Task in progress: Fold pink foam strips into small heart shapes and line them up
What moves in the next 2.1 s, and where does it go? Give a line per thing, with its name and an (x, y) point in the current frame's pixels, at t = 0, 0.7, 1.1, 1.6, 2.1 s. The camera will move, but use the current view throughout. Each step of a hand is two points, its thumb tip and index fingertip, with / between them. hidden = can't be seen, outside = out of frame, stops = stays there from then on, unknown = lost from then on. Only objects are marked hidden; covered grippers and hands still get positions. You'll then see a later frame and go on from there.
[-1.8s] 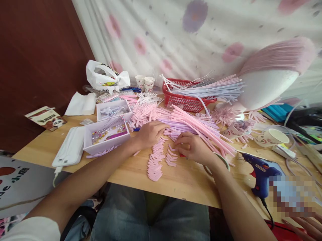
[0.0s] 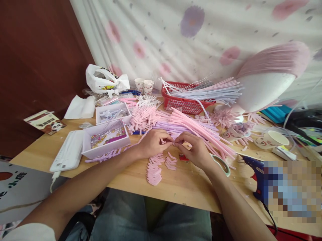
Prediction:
small pink foam strip: (173, 143) (174, 148) (173, 147) (171, 154) (171, 155)
left hand: (172, 143)/(174, 143) (173, 148)/(174, 150) (170, 142)/(173, 142) (161, 130)/(167, 129) (166, 136)/(165, 137)
right hand: (178, 143)/(176, 145) (178, 149)/(177, 152) (177, 148)/(175, 151) (183, 153)/(174, 157) (182, 138)/(178, 137)

